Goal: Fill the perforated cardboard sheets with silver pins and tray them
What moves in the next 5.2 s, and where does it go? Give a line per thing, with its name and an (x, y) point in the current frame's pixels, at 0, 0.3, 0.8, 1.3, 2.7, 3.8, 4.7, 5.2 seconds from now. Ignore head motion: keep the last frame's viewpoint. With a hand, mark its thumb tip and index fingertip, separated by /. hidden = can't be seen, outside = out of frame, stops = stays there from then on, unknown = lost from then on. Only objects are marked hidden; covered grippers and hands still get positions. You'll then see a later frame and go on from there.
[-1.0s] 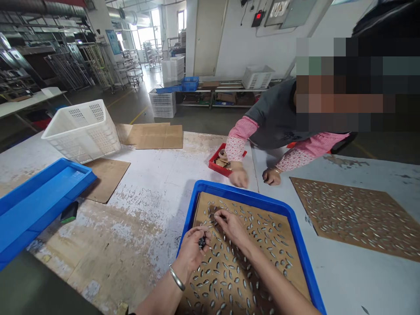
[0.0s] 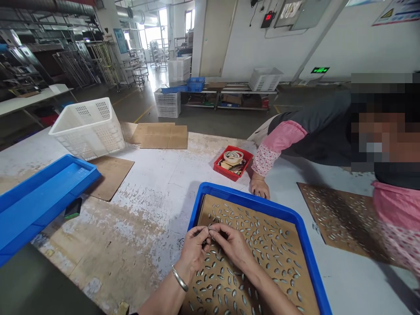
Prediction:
handful of silver pins: (204, 243) (201, 241) (198, 252) hidden (199, 262) (205, 282) (204, 287) (200, 287)
left hand: (210, 228)/(207, 230) (205, 226)/(205, 229) (199, 232)/(204, 237) unknown
right hand: (211, 230)/(209, 234) (214, 216)/(211, 217) (212, 213)/(210, 213) (211, 252)/(204, 254) (212, 211)/(212, 214) (212, 269)/(205, 270) (219, 258)/(220, 265) (220, 241)/(219, 243)

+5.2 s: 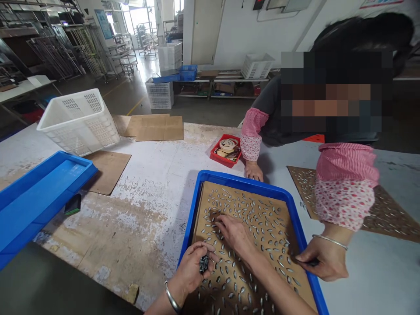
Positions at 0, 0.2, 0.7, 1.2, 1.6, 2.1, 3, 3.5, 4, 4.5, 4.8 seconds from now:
handful of silver pins: (204, 263) (208, 266) (212, 272) (205, 275) (202, 269) (206, 262) (205, 267) (201, 260) (197, 267) (204, 285) (197, 282)
left hand: (209, 247)/(211, 250) (215, 250)/(213, 253) (225, 258)/(221, 258) (217, 262)/(213, 262) (211, 256)/(206, 254) (212, 247)/(209, 245) (199, 237)/(210, 243) (207, 248)/(206, 247) (198, 244)/(204, 251) (206, 253)/(212, 270) (199, 252)/(207, 270)
right hand: (220, 223)/(218, 224) (225, 245)/(223, 246) (231, 241)/(228, 243) (221, 221)/(222, 225) (222, 223)/(221, 226) (215, 239)/(214, 243) (209, 257)/(204, 259) (214, 210)/(211, 211) (209, 223)/(206, 226) (215, 255)/(210, 257) (212, 222)/(210, 228)

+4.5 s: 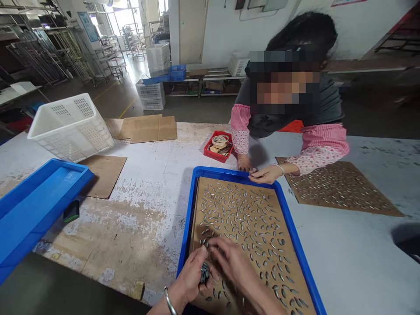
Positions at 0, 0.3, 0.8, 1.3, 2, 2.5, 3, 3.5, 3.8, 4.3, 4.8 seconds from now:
handful of silver pins: (205, 273) (198, 272) (197, 263) outside outside outside outside (265, 308) outside outside outside
left hand: (205, 243)/(212, 259) (198, 243)/(207, 260) (197, 238)/(205, 247) (258, 285)/(263, 305) outside (270, 311)/(258, 309) outside (272, 292)/(267, 290) (271, 294)/(266, 299) (271, 299)/(268, 299) (283, 297)/(285, 305)
right hand: (213, 245)/(209, 247) (209, 215)/(208, 221) (209, 225)/(206, 225) outside (293, 286)/(287, 291) (262, 257)/(258, 258) outside (280, 260)/(278, 267) (267, 238)/(264, 242) (267, 239)/(265, 242) outside

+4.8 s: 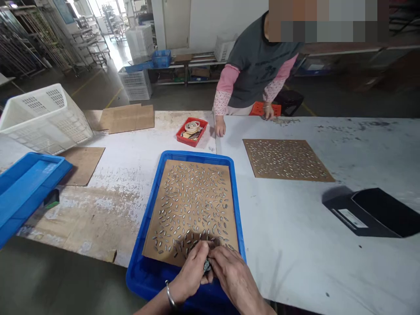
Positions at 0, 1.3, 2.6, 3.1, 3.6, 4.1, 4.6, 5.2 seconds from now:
handful of silver pins: (207, 265) (194, 260) (202, 267) (199, 268) (194, 266) (198, 262) (199, 257) (191, 256)
left hand: (206, 241)/(214, 249) (203, 242)/(199, 248) (209, 252)/(209, 252) (206, 252)/(204, 257) (200, 252)/(200, 255) (203, 245)/(202, 249) (204, 235)/(204, 248) (197, 243)/(194, 245)
right hand: (213, 257)/(207, 258) (213, 209)/(215, 214) (238, 229)/(234, 233) (225, 217)/(223, 219) (213, 210)/(213, 215) (204, 246)/(200, 247) (208, 241)/(207, 249) (208, 199)/(205, 199)

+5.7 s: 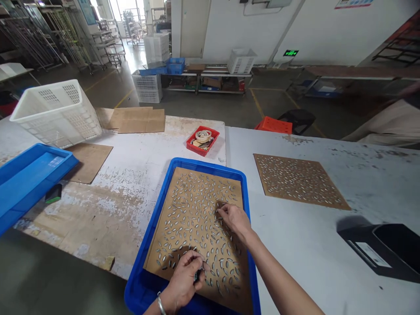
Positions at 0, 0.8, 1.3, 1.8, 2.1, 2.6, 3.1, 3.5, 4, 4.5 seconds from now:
handful of silver pins: (198, 275) (200, 269) (197, 257) (194, 263) (193, 263) (192, 264) (200, 267) (187, 263) (188, 258) (191, 259)
left hand: (204, 257)/(200, 261) (210, 254)/(204, 253) (204, 241)/(201, 240) (198, 249)/(201, 249) (198, 249)/(200, 249) (197, 250)/(199, 249) (203, 251)/(204, 250) (192, 245)/(192, 249) (194, 241)/(193, 243) (195, 247)/(197, 247)
right hand: (221, 209)/(221, 213) (210, 248)/(212, 256) (214, 217)/(214, 221) (215, 198)/(214, 200) (217, 200)/(216, 201) (213, 201)/(211, 203) (214, 223)/(212, 226) (194, 240)/(195, 246) (196, 241)/(198, 248) (207, 234)/(210, 242)

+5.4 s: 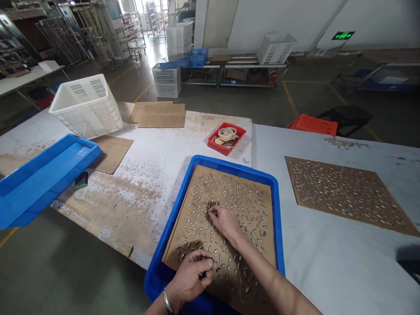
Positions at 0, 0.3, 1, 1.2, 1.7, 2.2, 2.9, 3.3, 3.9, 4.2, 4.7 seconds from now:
handful of silver pins: (202, 275) (200, 267) (197, 263) (196, 269) (194, 270) (194, 270) (207, 285) (212, 297) (197, 284) (204, 289) (210, 295)
left hand: (213, 261)/(210, 258) (209, 253)/(205, 250) (201, 248)/(202, 246) (199, 250)/(198, 254) (198, 249)/(198, 256) (199, 249)/(201, 254) (215, 274)/(217, 264) (225, 289)/(224, 285) (208, 265)/(206, 272) (216, 274)/(212, 272) (222, 276)/(214, 278)
right hand: (212, 212)/(209, 213) (211, 231)/(211, 238) (215, 223)/(215, 227) (211, 213)/(210, 216) (205, 216)/(204, 218) (203, 210)/(205, 213) (215, 281)/(208, 280) (224, 291)/(226, 305) (225, 233)/(223, 235) (227, 259)/(225, 262) (233, 263)/(229, 263)

